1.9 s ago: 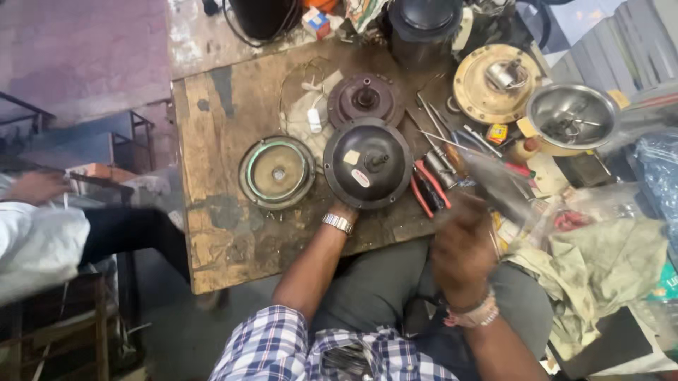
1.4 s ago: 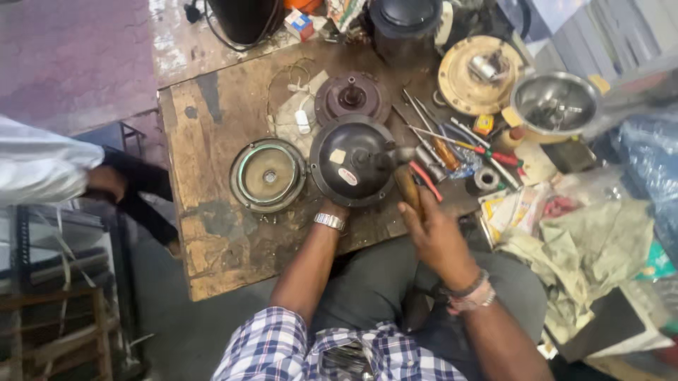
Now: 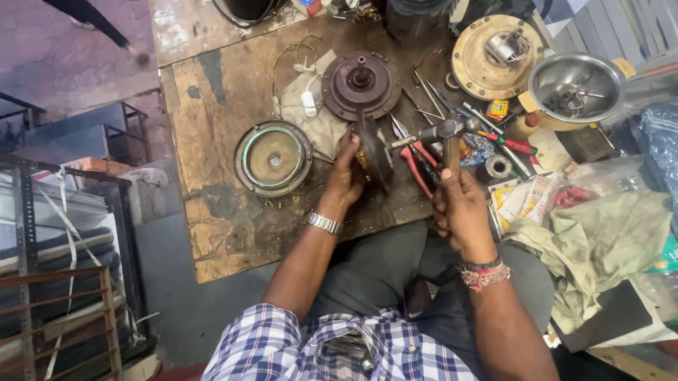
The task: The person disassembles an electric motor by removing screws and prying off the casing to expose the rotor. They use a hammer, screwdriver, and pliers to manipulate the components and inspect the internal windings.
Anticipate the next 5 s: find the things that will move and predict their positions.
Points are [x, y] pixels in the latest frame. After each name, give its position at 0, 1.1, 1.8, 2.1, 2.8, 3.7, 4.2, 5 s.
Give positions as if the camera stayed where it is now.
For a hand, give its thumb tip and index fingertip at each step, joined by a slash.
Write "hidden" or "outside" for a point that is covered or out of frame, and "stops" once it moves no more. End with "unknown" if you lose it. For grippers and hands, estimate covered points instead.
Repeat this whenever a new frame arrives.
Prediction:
hammer with wooden handle: [451, 159] [442, 169] [534, 163] [471, 152] [430, 161] [463, 149] [468, 141] [468, 141]
black motor end cover: [374, 153] [363, 155] [349, 160] [345, 163] [342, 164] [372, 166] [399, 155] [426, 134]
left hand: [356, 140]/[361, 127] [352, 126]/[352, 111] [329, 133]/[327, 119] [321, 132]/[317, 121] [320, 134]/[321, 126] [366, 134]/[350, 120] [383, 164]/[355, 130] [386, 169]/[341, 114]
right hand: [447, 171]/[440, 179] [446, 176]/[434, 186] [513, 164]/[486, 179] [462, 164]/[450, 182] [433, 172]/[421, 181] [459, 168]/[466, 146] [402, 173]/[416, 149] [442, 151]/[460, 135]

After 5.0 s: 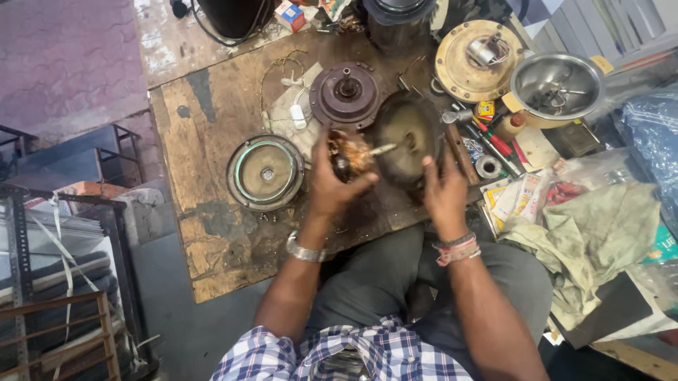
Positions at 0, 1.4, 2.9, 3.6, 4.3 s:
black motor end cover: [409, 140] [417, 96] stops
copper-wound stator with shaft: [350, 155] [356, 178] [368, 177] stops
left hand: [371, 177]/[323, 124] [321, 168]/[356, 163] [380, 202]/[342, 159] stops
right hand: [426, 155]/[443, 138] [429, 162]/[433, 150] [394, 207]/[387, 182] [381, 196]/[376, 181] [380, 202]/[377, 186]

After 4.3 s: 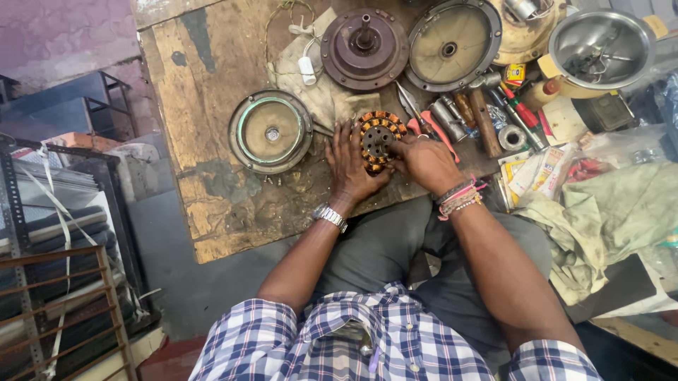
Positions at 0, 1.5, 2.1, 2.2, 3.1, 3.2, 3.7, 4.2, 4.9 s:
black-handled screwdriver: [427, 126] [427, 126] [427, 126] [427, 126] [427, 126] [427, 126] [427, 126] [427, 126] [447, 119]
right hand: [395, 167]/[393, 149] [396, 148]/[393, 143] [399, 143]/[397, 137] [403, 140]/[402, 136] [419, 159]/[410, 138] [413, 163]/[401, 143] [417, 169]/[398, 154] [451, 131]/[452, 117] [437, 130]/[442, 118]

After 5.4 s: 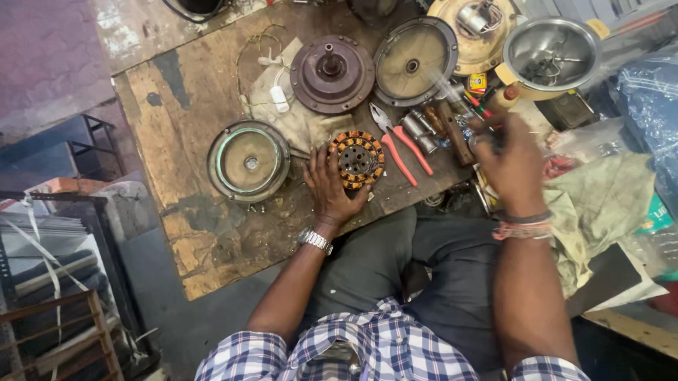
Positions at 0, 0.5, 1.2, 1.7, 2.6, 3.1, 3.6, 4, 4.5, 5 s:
red-handled pliers: [397, 142] [397, 142] [391, 143] [409, 193] [377, 205] [377, 204] [382, 204] [401, 191] stops
black-handled screwdriver: [471, 119] [466, 113] [454, 131] stops
left hand: [368, 185]/[332, 147] [368, 185]/[333, 147] [363, 180]/[362, 171] [355, 165]/[351, 161] [355, 163]/[352, 160] [356, 165]/[352, 161] [354, 166]/[350, 163] [363, 174]/[353, 163] [353, 179]/[351, 171] [356, 188]/[351, 178]
right hand: [479, 137]/[486, 126] [475, 130]/[476, 117] [392, 167]/[401, 148] [402, 213]/[397, 208] [374, 214]/[370, 210] [373, 222]/[371, 214] [385, 220]/[378, 209] [399, 203]/[391, 196] stops

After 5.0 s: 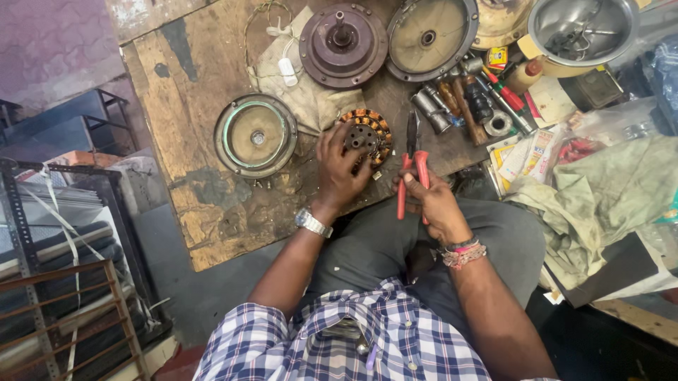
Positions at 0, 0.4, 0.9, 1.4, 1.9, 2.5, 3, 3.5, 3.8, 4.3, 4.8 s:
left hand: [368, 162]/[363, 151] [387, 149]/[384, 144] [381, 155]/[377, 153] [329, 170]/[325, 170] [340, 161]/[340, 161] [364, 125]/[351, 99] [375, 163]/[370, 154] [374, 155]/[368, 149] [367, 151]/[362, 142] [362, 151]/[358, 138] [375, 157]/[372, 143]

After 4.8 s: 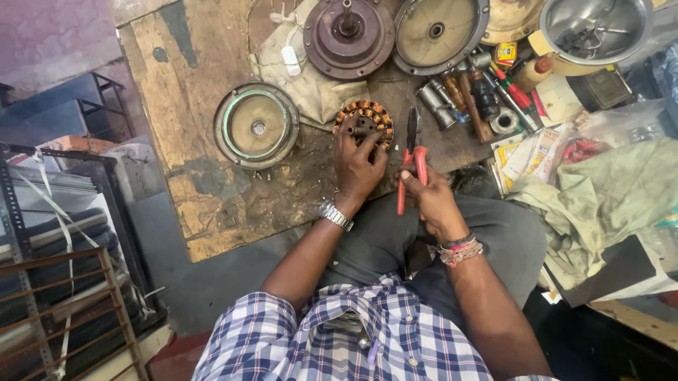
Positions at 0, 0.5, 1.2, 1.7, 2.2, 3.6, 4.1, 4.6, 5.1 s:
copper-wound stator with shaft: [363, 129] [363, 129] [364, 129] [368, 133] [368, 133] [368, 133] [372, 130] [372, 137] [378, 145]
red-handled pliers: [412, 160] [413, 160] [413, 159] [415, 160] [420, 157] [424, 156] [424, 155] [420, 147] [409, 120]
left hand: [381, 148]/[378, 134] [380, 143]/[376, 139] [366, 139]/[364, 138] [344, 159]/[340, 158] [378, 176]/[374, 156] [386, 168]/[374, 148] [392, 160]/[357, 102] [330, 125]/[368, 122] [335, 127]/[384, 130]
right hand: [404, 174]/[402, 167] [404, 174]/[401, 169] [404, 174]/[402, 167] [407, 175]/[404, 169] [409, 171]/[408, 165] [414, 170]/[411, 164] [415, 168]/[413, 161] [408, 172]/[425, 149] [416, 144]/[414, 136]

